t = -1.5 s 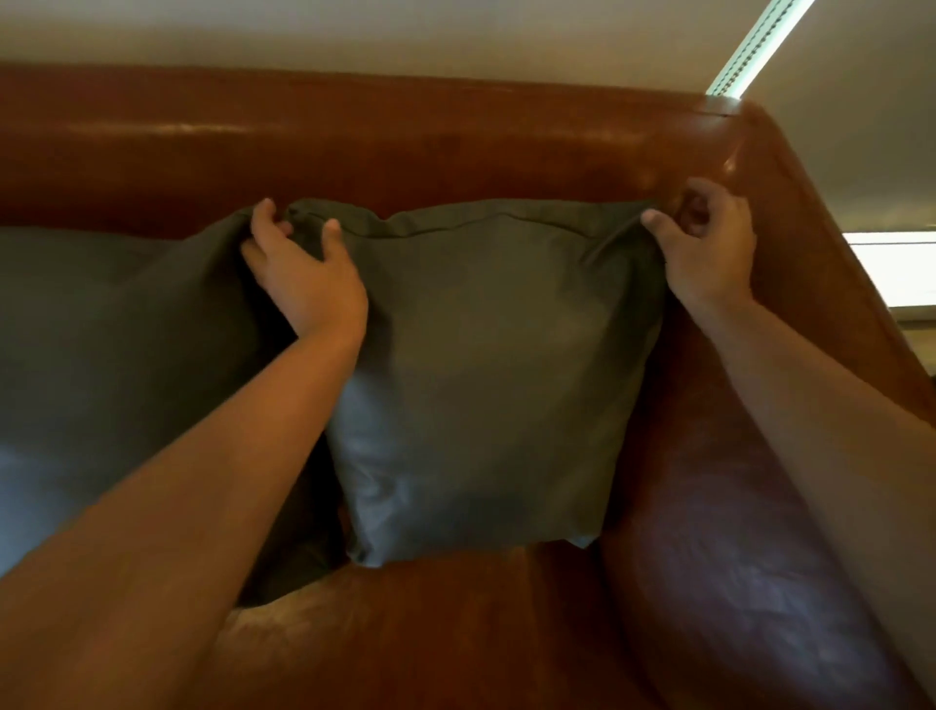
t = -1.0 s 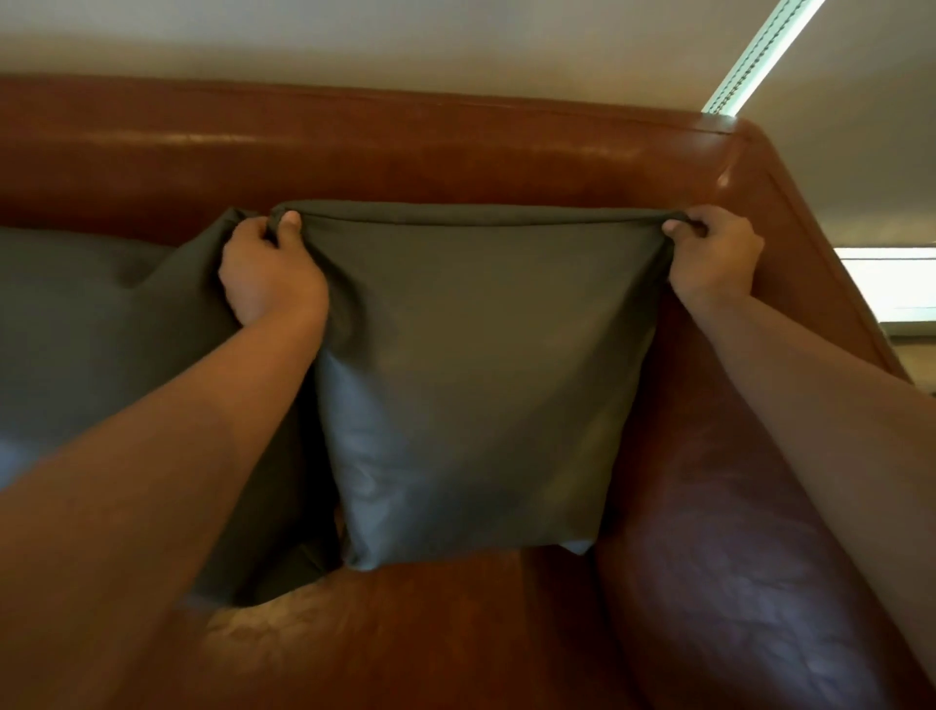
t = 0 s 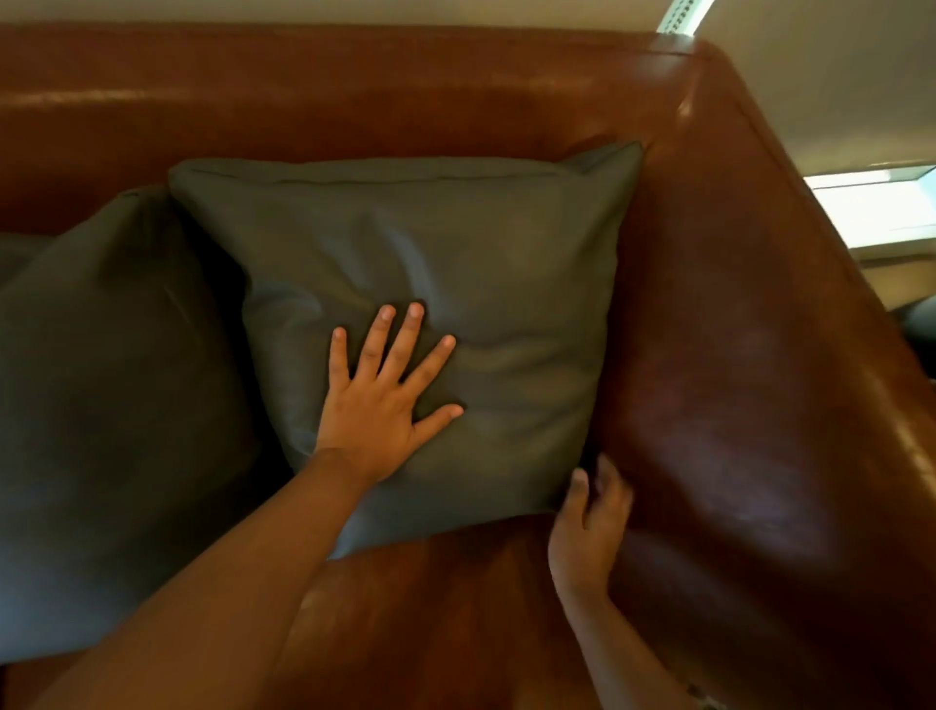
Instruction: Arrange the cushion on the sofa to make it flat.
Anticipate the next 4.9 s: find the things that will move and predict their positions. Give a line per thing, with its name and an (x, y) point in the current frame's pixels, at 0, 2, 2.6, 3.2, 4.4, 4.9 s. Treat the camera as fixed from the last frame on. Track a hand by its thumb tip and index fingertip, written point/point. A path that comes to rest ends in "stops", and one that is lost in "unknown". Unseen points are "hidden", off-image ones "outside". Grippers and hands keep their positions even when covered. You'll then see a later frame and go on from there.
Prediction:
dark gray square cushion: (427, 344) (432, 357) (436, 345) (458, 345) (448, 368) (445, 361)
left hand: (457, 401)/(445, 327) (447, 444)/(475, 374) (437, 318)/(376, 244) (426, 324)/(380, 246) (225, 196)/(236, 175) (473, 409)/(463, 332)
right hand: (587, 479)/(597, 462) (414, 488)/(416, 490) (474, 308)/(513, 218) (478, 311)/(514, 225) (581, 175)/(572, 155) (502, 370)/(515, 294)

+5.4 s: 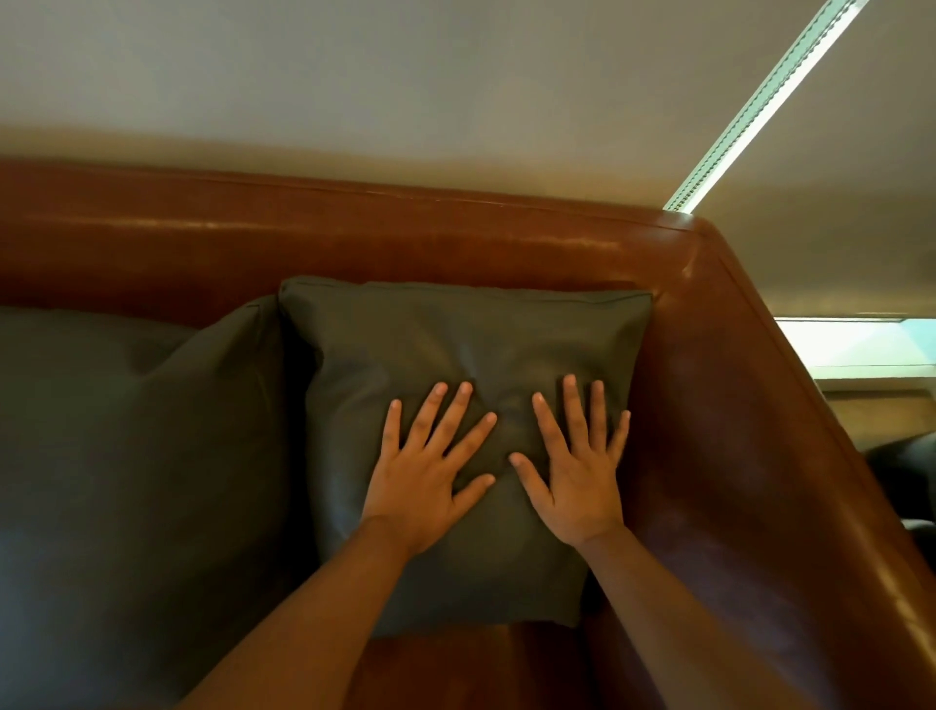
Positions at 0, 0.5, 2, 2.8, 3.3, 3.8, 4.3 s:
dark gray square cushion: (468, 447) (466, 446) (514, 457) stops
dark gray square cushion: (102, 505) (102, 505) (90, 498) outside outside outside outside
left hand: (487, 475)/(484, 412) (472, 517)/(462, 447) outside outside outside outside outside
right hand: (516, 457)/(537, 396) (507, 486)/(536, 424) (101, 529)/(283, 436) outside/(80, 425) outside outside outside

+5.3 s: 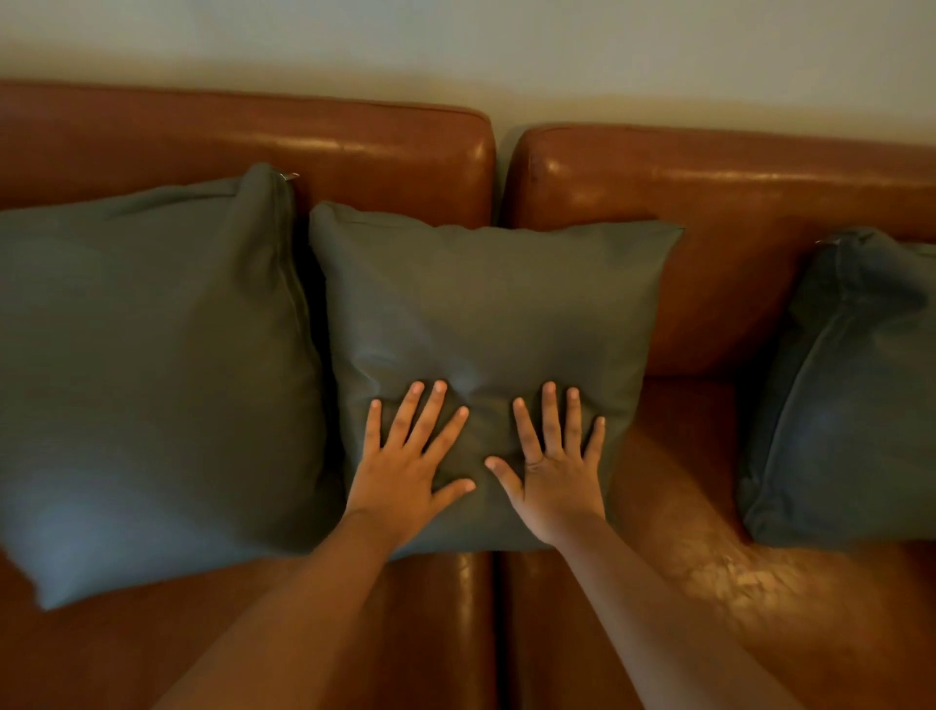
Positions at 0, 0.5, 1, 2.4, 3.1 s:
dark gray square cushion: (486, 378) (516, 384) stops
dark gray square cushion: (154, 381) (154, 381) (195, 382) (18, 366) (45, 363)
left hand: (470, 477)/(460, 407) (234, 425)/(165, 347) (44, 392)/outside outside outside
right hand: (492, 456)/(524, 399) (316, 439)/(357, 339) (142, 380)/(287, 304) outside outside

